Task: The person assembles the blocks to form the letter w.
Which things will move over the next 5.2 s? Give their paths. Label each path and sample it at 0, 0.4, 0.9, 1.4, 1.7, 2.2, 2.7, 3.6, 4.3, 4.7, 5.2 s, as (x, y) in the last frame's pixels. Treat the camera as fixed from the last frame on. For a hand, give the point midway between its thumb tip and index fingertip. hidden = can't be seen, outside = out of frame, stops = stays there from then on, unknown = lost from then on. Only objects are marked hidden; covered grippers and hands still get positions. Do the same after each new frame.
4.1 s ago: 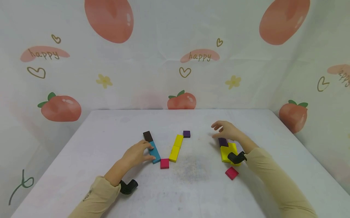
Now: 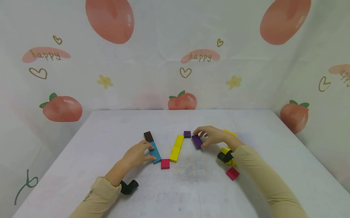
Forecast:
short yellow block: (225, 151) (225, 151) (225, 151) (225, 151) (225, 151) (225, 151) (225, 151) (225, 151) (225, 154) (222, 154) (218, 154)

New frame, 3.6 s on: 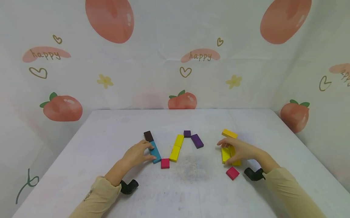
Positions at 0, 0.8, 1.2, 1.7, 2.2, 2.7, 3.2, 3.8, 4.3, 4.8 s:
short yellow block: (226, 155) (225, 154) (222, 153) (217, 154) (212, 153) (206, 154) stops
right hand: (221, 155) (220, 155) (218, 154) (213, 155) (207, 155) (203, 155) (200, 156) (200, 155) (206, 153) (206, 153)

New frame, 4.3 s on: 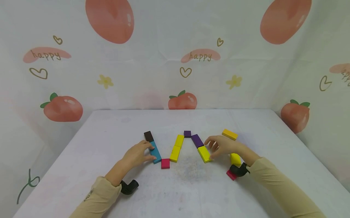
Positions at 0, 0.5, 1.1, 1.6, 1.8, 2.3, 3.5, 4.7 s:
red square block: (231, 175) (231, 175) (231, 175) (231, 175) (231, 175) (231, 175) (231, 175) (227, 168)
right hand: (206, 153) (206, 154) (206, 153) (206, 153) (206, 154) (207, 152) (232, 169) (228, 170)

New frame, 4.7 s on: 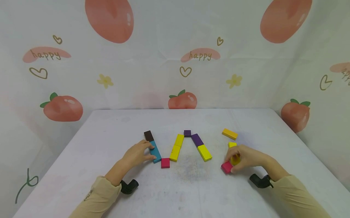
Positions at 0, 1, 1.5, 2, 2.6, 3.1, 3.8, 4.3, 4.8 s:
red square block: (227, 167) (218, 161) stops
right hand: (228, 169) (218, 163) (217, 163) (217, 164) (217, 163) (221, 157) (231, 153) stops

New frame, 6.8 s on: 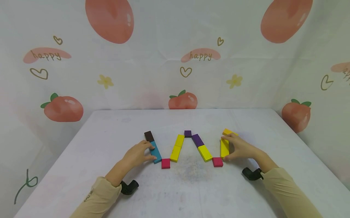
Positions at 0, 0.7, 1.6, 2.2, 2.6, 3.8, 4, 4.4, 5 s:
right hand: (221, 150) (221, 150) (222, 151) (222, 151) (222, 151) (231, 134) stops

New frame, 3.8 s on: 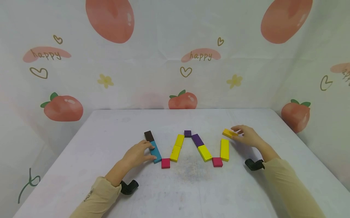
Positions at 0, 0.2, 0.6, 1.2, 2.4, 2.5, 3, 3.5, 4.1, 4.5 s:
right hand: (231, 134) (231, 134) (230, 135) (230, 135) (228, 126) (228, 126) (225, 128) (223, 130) (223, 131) (226, 130)

